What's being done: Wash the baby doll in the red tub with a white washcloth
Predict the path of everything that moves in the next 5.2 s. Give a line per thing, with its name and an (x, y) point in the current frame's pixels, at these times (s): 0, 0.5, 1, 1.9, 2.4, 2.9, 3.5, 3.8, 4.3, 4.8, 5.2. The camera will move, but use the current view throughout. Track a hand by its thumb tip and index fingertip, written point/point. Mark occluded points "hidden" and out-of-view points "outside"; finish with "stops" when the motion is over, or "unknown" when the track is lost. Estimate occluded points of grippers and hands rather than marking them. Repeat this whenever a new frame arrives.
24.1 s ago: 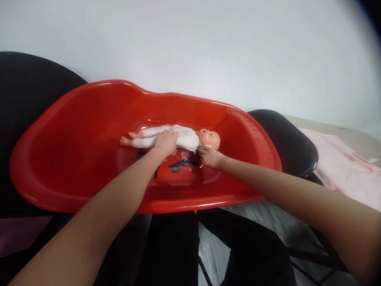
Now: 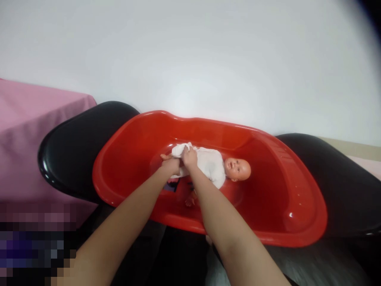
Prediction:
white washcloth: (180, 151) (178, 153) (179, 148) (175, 152) (173, 140) (171, 143) (166, 155) (168, 155) (164, 151) (161, 162) (164, 162)
left hand: (180, 176)/(181, 164) (169, 162)/(168, 155) (170, 157)/(163, 157) (163, 156)/(162, 154) (166, 152)/(166, 138) (166, 150)/(163, 134) (167, 149)/(166, 148) (167, 149)/(165, 146) (150, 127)/(151, 133) (171, 159)/(169, 149) (173, 154)/(168, 150)
right hand: (187, 147)/(185, 148) (183, 149)/(182, 151) (185, 142)/(181, 151) (170, 156)/(174, 153) (179, 136)/(177, 140) (177, 135)/(173, 138) (170, 155)/(169, 146) (170, 153)/(171, 148) (170, 155)/(170, 149) (170, 156)/(170, 150) (174, 154)/(175, 150)

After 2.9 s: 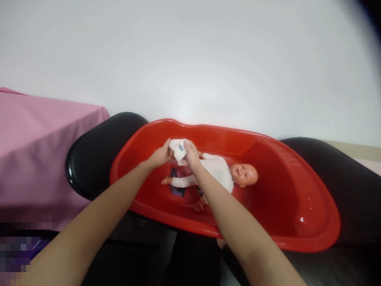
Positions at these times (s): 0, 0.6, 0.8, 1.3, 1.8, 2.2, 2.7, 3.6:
white washcloth: (179, 149) (175, 160) (176, 160) (172, 157) (170, 167) (172, 167) (175, 163) (171, 164)
left hand: (174, 155)/(171, 140) (176, 154)/(175, 153) (175, 154)/(174, 151) (160, 135)/(161, 140) (179, 164)/(177, 154) (181, 159)/(176, 156) (180, 155)/(177, 154) (178, 154)/(178, 153)
right hand: (185, 141)/(181, 144) (178, 160)/(177, 151) (178, 158)/(178, 154) (178, 160)/(178, 154) (178, 161)/(178, 155) (181, 159)/(182, 155) (183, 159)/(181, 154) (177, 159)/(177, 155)

